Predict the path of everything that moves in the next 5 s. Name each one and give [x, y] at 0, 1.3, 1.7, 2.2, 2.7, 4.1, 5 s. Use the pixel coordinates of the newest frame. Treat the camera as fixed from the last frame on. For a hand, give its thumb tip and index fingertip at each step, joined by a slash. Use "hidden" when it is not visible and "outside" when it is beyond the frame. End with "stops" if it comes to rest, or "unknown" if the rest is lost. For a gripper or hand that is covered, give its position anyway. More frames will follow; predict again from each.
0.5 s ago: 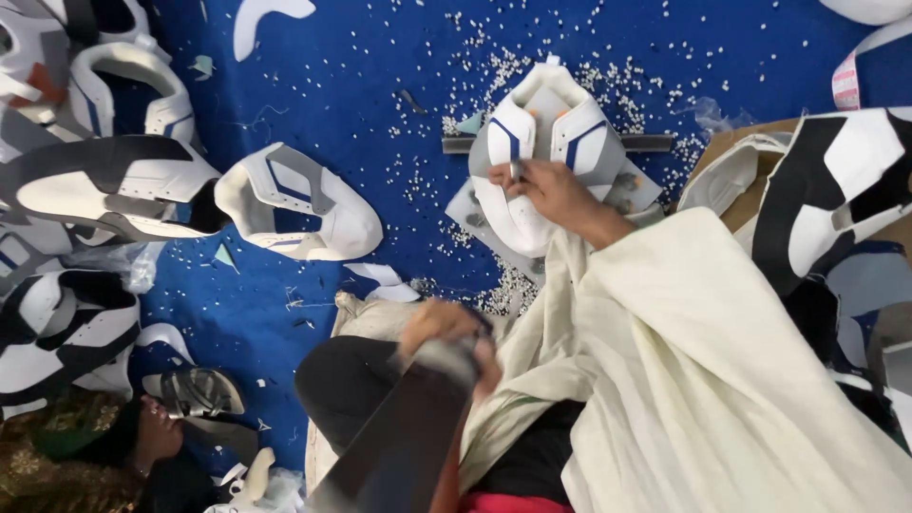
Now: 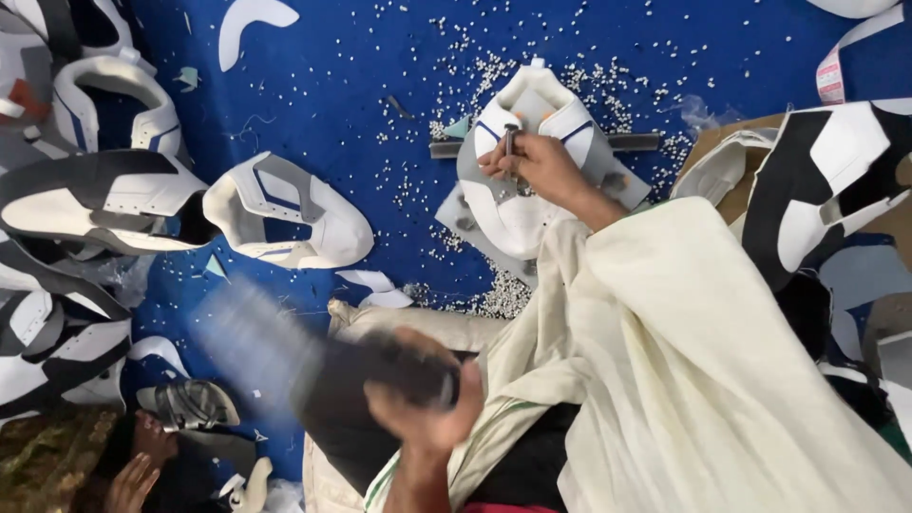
flat metal striking bar with wrapped handle: [321, 363] [485, 228] [414, 386] [364, 446] [461, 308] [467, 321] [467, 321]
small metal hole punch: [510, 143] [504, 167] [516, 123] [516, 101] [681, 75] [589, 149] [578, 153]
black and white shoe upper: [824, 185] [824, 185] [824, 185] [824, 185] [824, 185] [514, 178] [529, 169]
left hand: [473, 360]/[435, 347] [497, 287]/[464, 269] [485, 288]/[458, 281] [469, 330]/[424, 309] [462, 363]/[421, 333] [478, 147]/[468, 134] [531, 276]/[534, 240]
right hand: [501, 160]/[494, 161] [507, 160]/[495, 153] [510, 137]/[503, 141] [505, 114]/[502, 118] [675, 66]/[669, 58] [570, 204]/[564, 117] [569, 168]/[562, 157]

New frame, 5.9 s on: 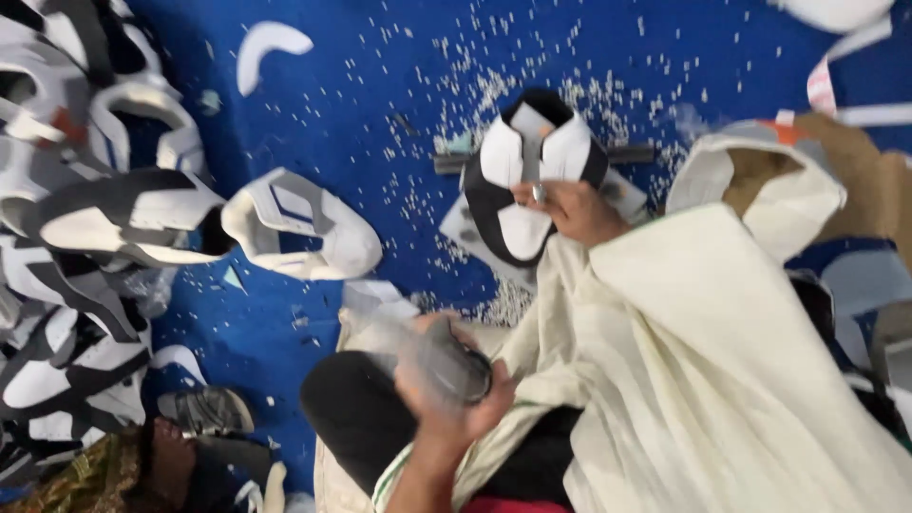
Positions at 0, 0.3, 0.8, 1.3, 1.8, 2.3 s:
flat metal striking bar with wrapped handle: [416, 349] [501, 249] [413, 429] [403, 395] [446, 346] [459, 388]
small metal hole punch: [539, 194] [553, 159] [533, 176] [539, 144] [543, 144] [547, 131]
left hand: [502, 362]/[427, 311] [515, 313]/[489, 295] [507, 335]/[474, 329] [503, 302]/[457, 290] [508, 286]/[471, 274] [516, 305]/[482, 300]
right hand: [530, 202]/[519, 187] [542, 165]/[535, 168] [533, 184]/[517, 174] [537, 160]/[529, 164] [543, 151]/[534, 157] [544, 137]/[536, 144]

